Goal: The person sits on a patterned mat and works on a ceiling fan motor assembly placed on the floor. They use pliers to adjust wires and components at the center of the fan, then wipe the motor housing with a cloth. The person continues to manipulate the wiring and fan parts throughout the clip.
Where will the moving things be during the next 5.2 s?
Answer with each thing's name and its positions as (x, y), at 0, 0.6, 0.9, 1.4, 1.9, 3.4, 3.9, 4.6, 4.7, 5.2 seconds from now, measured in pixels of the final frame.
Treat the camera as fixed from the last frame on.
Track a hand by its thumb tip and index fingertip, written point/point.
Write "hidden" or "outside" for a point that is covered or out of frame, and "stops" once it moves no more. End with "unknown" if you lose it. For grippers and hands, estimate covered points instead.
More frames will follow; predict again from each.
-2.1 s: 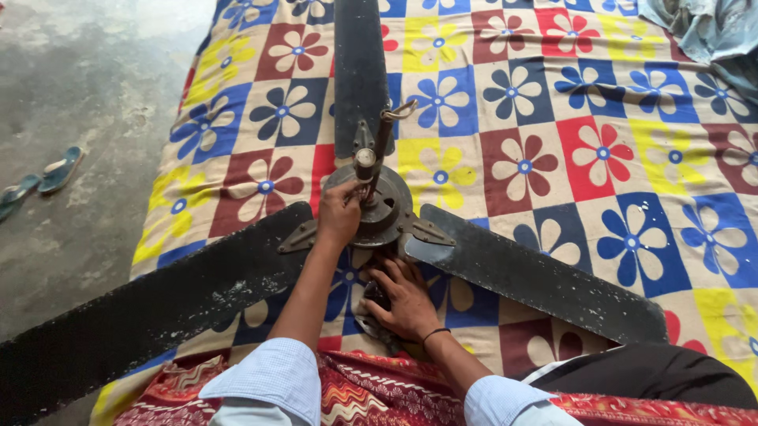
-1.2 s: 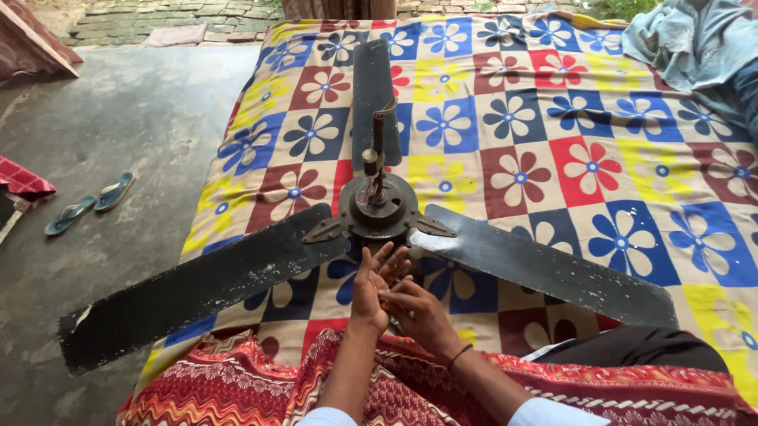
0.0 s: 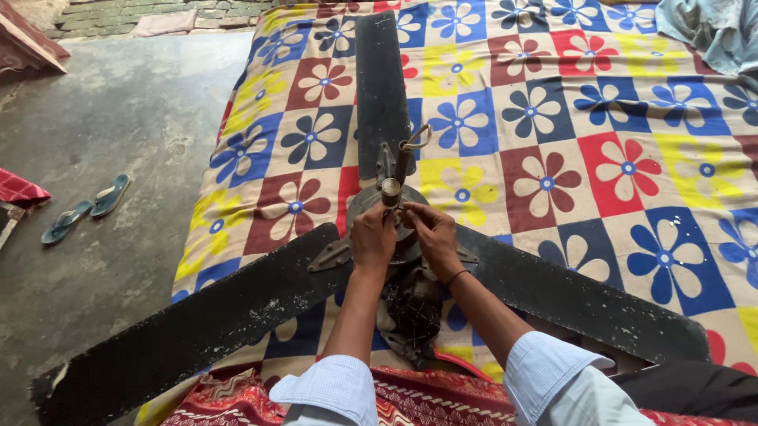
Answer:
right hand: (409, 212)/(403, 204) (407, 210)/(401, 208) (405, 214)/(401, 205) (406, 212)/(402, 209) (405, 217)/(402, 204) (406, 217)/(404, 208) (406, 212)/(403, 212) (424, 218)/(411, 215) (426, 216)/(411, 211) (423, 220)/(409, 218)

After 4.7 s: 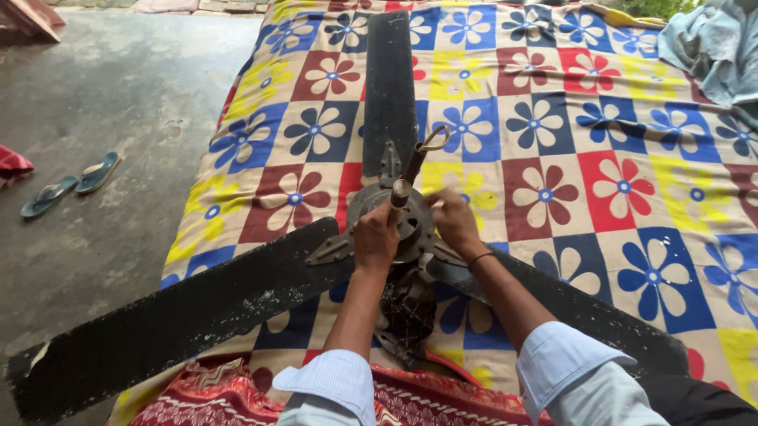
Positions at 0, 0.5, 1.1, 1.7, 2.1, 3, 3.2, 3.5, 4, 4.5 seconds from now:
left hand: (397, 206)/(395, 192) (397, 207)/(396, 195) (396, 206)/(395, 195) (396, 213)/(397, 195) (396, 214)/(397, 197) (393, 295)/(374, 286) (393, 295)/(373, 286) (381, 268)/(369, 252) (394, 213)/(396, 195) (399, 221)/(398, 194)
right hand: (433, 214)/(419, 207) (429, 217)/(416, 214) (425, 212)/(415, 208) (428, 218)/(419, 215) (423, 230)/(416, 227) (418, 200)/(412, 204) (419, 207)/(418, 202) (419, 206)/(414, 199) (423, 220)/(417, 202) (429, 211)/(421, 197)

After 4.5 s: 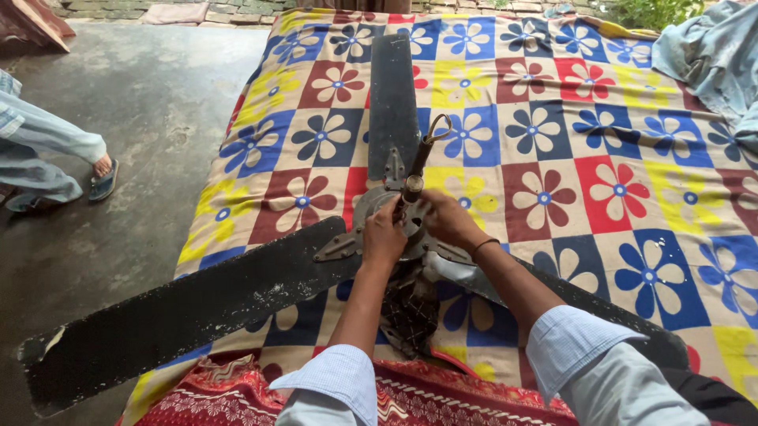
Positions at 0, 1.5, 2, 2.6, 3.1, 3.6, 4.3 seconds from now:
right hand: (429, 210)/(422, 197) (419, 209)/(419, 207) (416, 207)/(417, 212) (418, 204)/(417, 212) (412, 206)/(411, 211) (412, 203)/(412, 207) (414, 201)/(414, 205)

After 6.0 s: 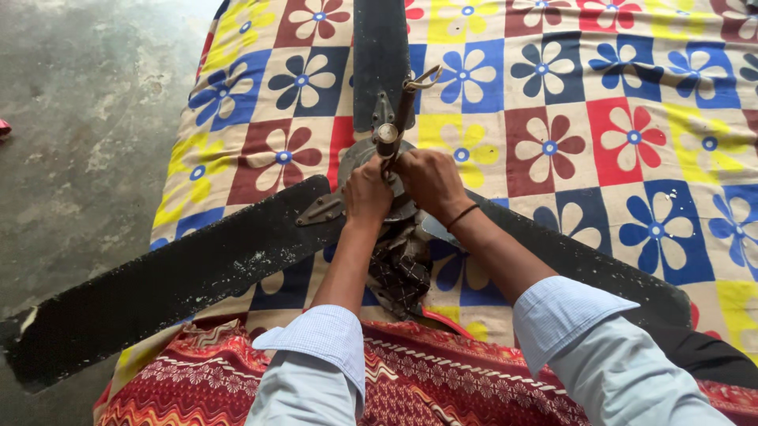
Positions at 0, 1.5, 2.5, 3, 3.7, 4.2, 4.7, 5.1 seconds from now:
black three-blade ceiling fan: (381, 178) (378, 185) (382, 186) (384, 180) (371, 154) (377, 152) (379, 154) (385, 160)
dark crumpled cloth: (399, 272) (417, 217) (444, 219) (492, 222) (341, 174) (292, 170) (349, 217) (419, 171)
left hand: (378, 172)/(384, 158) (331, 251)/(325, 248) (301, 245)/(300, 242) (305, 238)/(303, 234) (175, 271)/(204, 240) (179, 273)/(223, 230) (162, 281)/(216, 229) (270, 252)/(304, 247)
right hand: (402, 168)/(405, 171) (419, 230)/(417, 217) (433, 246)/(438, 221) (481, 257)/(483, 216) (353, 197)/(345, 180) (286, 205)/(272, 194) (369, 238)/(348, 218) (413, 206)/(412, 196)

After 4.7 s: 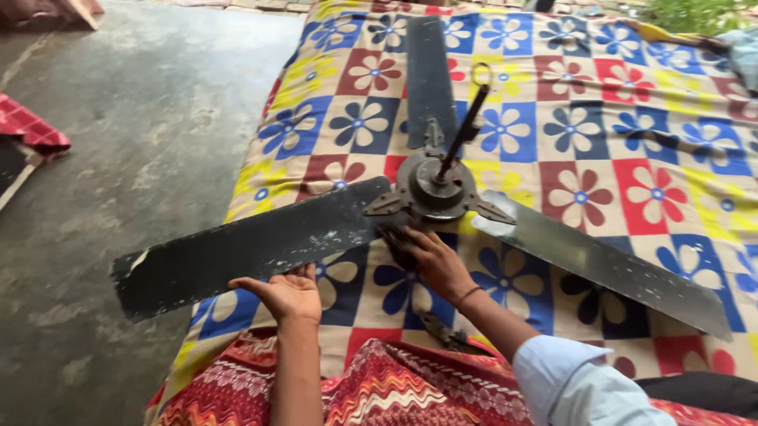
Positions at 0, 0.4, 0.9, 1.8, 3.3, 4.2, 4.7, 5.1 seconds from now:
black three-blade ceiling fan: (437, 186) (438, 193) (434, 188) (434, 188) (454, 185) (445, 190) stops
dark crumpled cloth: (399, 243) (463, 206) (413, 251) (444, 277) stops
red-handled pliers: (454, 338) (454, 338) (454, 338) (454, 338) (476, 285) (490, 211) stops
left hand: (232, 284)/(278, 243) (327, 268)/(351, 268) (367, 273)/(372, 272) (405, 273)/(398, 271) (468, 117)/(451, 122) (462, 153)/(461, 137) (466, 166)/(461, 150) (465, 169)/(462, 156)
right hand: (417, 262)/(400, 242) (459, 236)/(458, 227) (431, 255)/(433, 240) (440, 244)/(448, 254) (498, 308)/(480, 277) (505, 236)/(497, 216) (508, 230)/(517, 188) (507, 221)/(518, 188)

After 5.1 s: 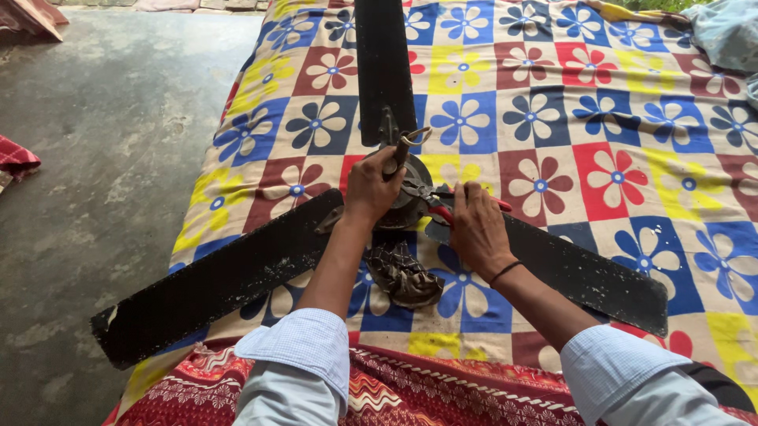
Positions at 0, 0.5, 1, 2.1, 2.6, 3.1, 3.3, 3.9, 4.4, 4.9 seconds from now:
red-handled pliers: (445, 204) (441, 204) (428, 212) (443, 212) (443, 197) (443, 193) (443, 195) (442, 203) (441, 201) (413, 174)
right hand: (453, 217)/(460, 182) (444, 222)/(460, 209) (430, 232)/(435, 235) (452, 238)/(459, 194) (448, 217)/(458, 182) (445, 212)/(460, 180) (445, 214)/(461, 180) (438, 217)/(458, 186) (445, 214)/(458, 197) (411, 187)/(420, 197)

